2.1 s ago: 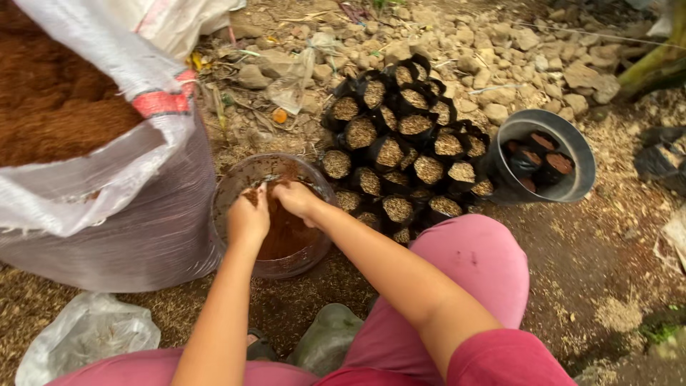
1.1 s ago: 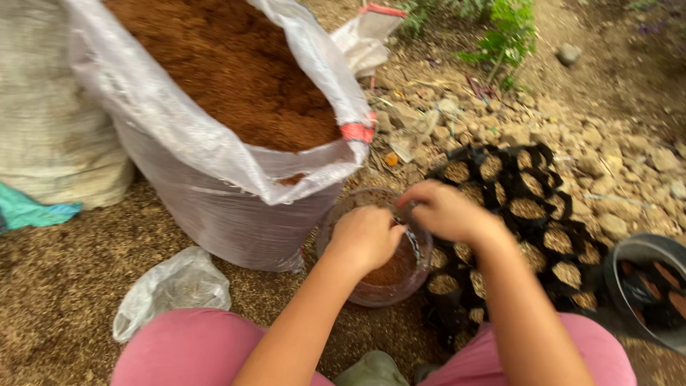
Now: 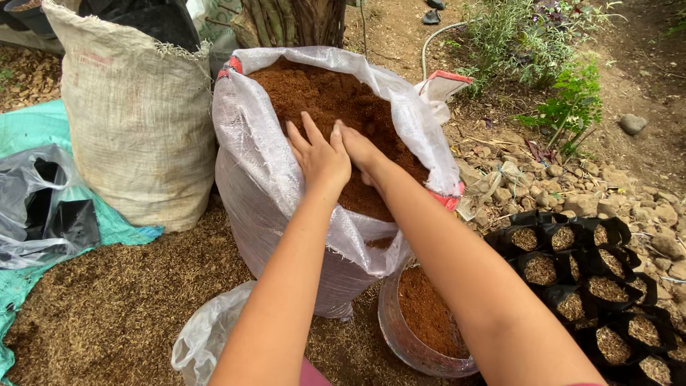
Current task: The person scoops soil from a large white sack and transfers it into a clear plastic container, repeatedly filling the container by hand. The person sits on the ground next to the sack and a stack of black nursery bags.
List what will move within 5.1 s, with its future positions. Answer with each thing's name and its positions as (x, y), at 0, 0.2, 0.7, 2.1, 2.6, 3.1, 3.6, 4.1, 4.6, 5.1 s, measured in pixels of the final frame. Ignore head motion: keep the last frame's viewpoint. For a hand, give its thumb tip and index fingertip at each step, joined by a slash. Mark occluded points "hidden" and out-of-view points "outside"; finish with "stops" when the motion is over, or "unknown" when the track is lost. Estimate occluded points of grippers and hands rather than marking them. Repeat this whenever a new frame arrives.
left hand: (338, 128)/(301, 113) (341, 120)/(325, 117) (374, 96)/(355, 96) (466, 288)/(449, 277) (455, 302)/(444, 290) (456, 306)/(447, 301) (498, 332)/(491, 290) (406, 117)/(379, 99) (382, 164)/(329, 128) (374, 147)/(326, 137)
right hand: (340, 122)/(335, 127) (355, 114)/(331, 122) (386, 83)/(363, 90) (471, 300)/(466, 287) (471, 313)/(462, 301) (472, 307)/(468, 299) (484, 323)/(473, 298) (459, 163)/(446, 142) (358, 136)/(377, 123) (360, 137)/(390, 144)

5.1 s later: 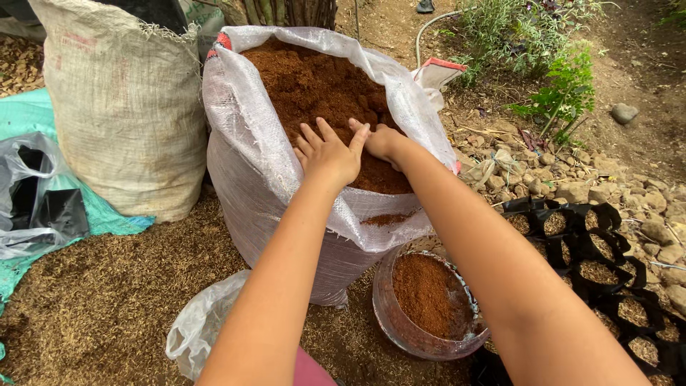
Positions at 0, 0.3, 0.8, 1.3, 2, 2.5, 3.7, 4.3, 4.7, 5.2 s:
left hand: (364, 129)/(316, 119) (337, 106)/(317, 102) (352, 70)/(330, 63) (399, 105)/(372, 93) (515, 253)/(488, 231) (455, 267)/(431, 258) (447, 285)/(440, 281) (444, 289)/(436, 290) (447, 284)/(446, 278) (420, 302)/(393, 268)
right hand: (350, 120)/(381, 129) (360, 101)/(336, 111) (373, 68)/(351, 70) (414, 98)/(387, 100) (537, 247)/(510, 244) (458, 271)/(450, 270) (462, 284)/(457, 274) (458, 276)/(452, 278) (462, 293)/(456, 266) (471, 263)/(481, 241)

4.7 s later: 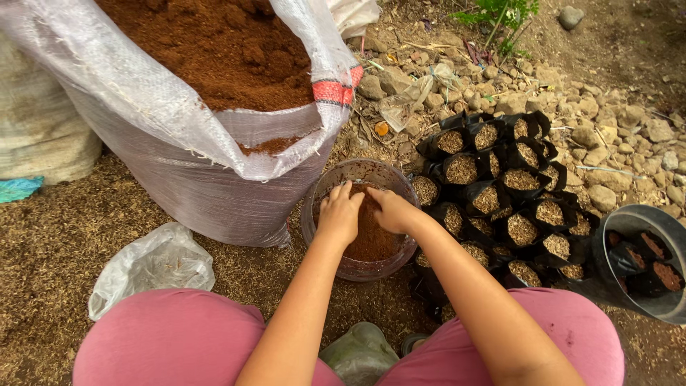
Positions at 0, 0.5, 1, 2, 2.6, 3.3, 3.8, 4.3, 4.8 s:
large white woven sack of soil: (204, 110) (204, 110) (204, 84) (204, 100) (211, 103) (159, 70) (131, 45) (153, 53) (184, 93)
left hand: (354, 203)/(354, 197) (315, 222)/(293, 193) (279, 139)/(268, 143) (205, 133)/(220, 116) (36, 62)/(23, 81) (21, 41)/(34, 28) outside outside outside
right hand: (376, 210)/(370, 186) (345, 173)/(350, 146) outside (370, 62)/(354, 56) (358, 45)/(362, 42) outside outside (30, 12)/outside outside

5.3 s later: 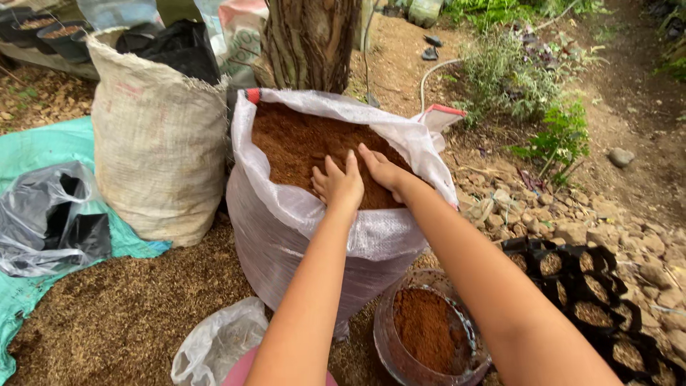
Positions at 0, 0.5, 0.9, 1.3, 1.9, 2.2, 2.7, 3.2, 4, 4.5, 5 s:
left hand: (353, 153)/(325, 156) (354, 135)/(344, 142) (365, 122)/(354, 128) (408, 128)/(391, 133) (522, 259)/(510, 265) (470, 300)/(461, 300) (448, 295)/(425, 291) (448, 303)/(432, 303) (451, 320)/(438, 317) (491, 320)/(469, 303) (370, 141)/(323, 136)
right hand: (365, 148)/(368, 154) (374, 134)/(352, 140) (389, 119)/(364, 127) (431, 123)/(402, 130) (545, 255)/(511, 258) (483, 294)/(457, 300) (445, 303)/(432, 302) (459, 310)/(446, 312) (459, 311)/(456, 310) (488, 326)/(479, 312) (387, 166)/(381, 149)

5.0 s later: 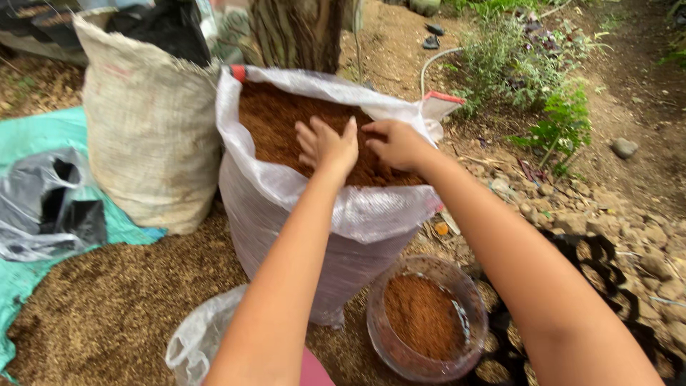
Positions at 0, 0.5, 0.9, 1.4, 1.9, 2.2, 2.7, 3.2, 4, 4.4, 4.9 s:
left hand: (354, 121)/(308, 117) (336, 136)/(296, 137) (331, 134)/(293, 140) (322, 121)/(313, 125) (331, 112)/(324, 118) (364, 100)/(356, 104) (488, 230)/(476, 223) (444, 287)/(418, 283) (432, 292)/(417, 291) (432, 303)/(424, 290) (473, 306)/(446, 297)
right hand: (371, 146)/(367, 130) (332, 139)/(331, 121) (323, 142)/(340, 138) (344, 120)/(325, 124) (357, 114)/(339, 114) (386, 97)/(366, 101) (511, 220)/(482, 223) (442, 293)/(433, 289) (451, 303)/(443, 291) (447, 301)/(440, 297) (477, 303)/(458, 285)

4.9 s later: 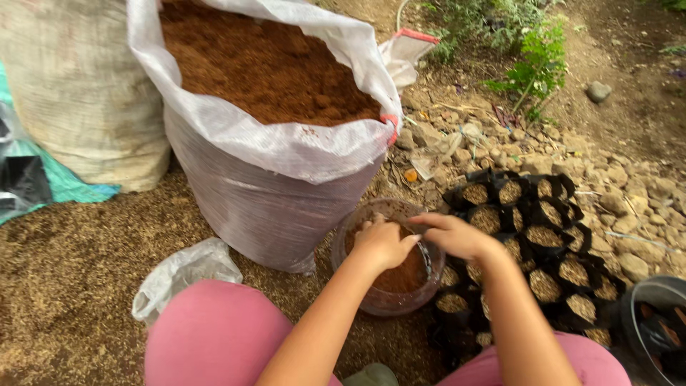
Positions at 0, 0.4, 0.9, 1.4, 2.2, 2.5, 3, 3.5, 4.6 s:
left hand: (418, 236)/(396, 231) (309, 35)/(276, 26) (278, 78)/(229, 61) (264, 62)/(230, 64) (342, 30)/(339, 31) (425, 174)/(420, 168) (388, 224)/(384, 226) (389, 222)/(383, 226) (401, 223)/(387, 220)
right hand: (425, 236)/(409, 221) (352, 82)/(345, 67) (286, 74)/(315, 63) (260, 61)/(272, 75) (376, 26)/(345, 37) (444, 164)/(417, 167) (399, 223)/(392, 222) (400, 232)/(395, 228) (403, 243)/(401, 228)

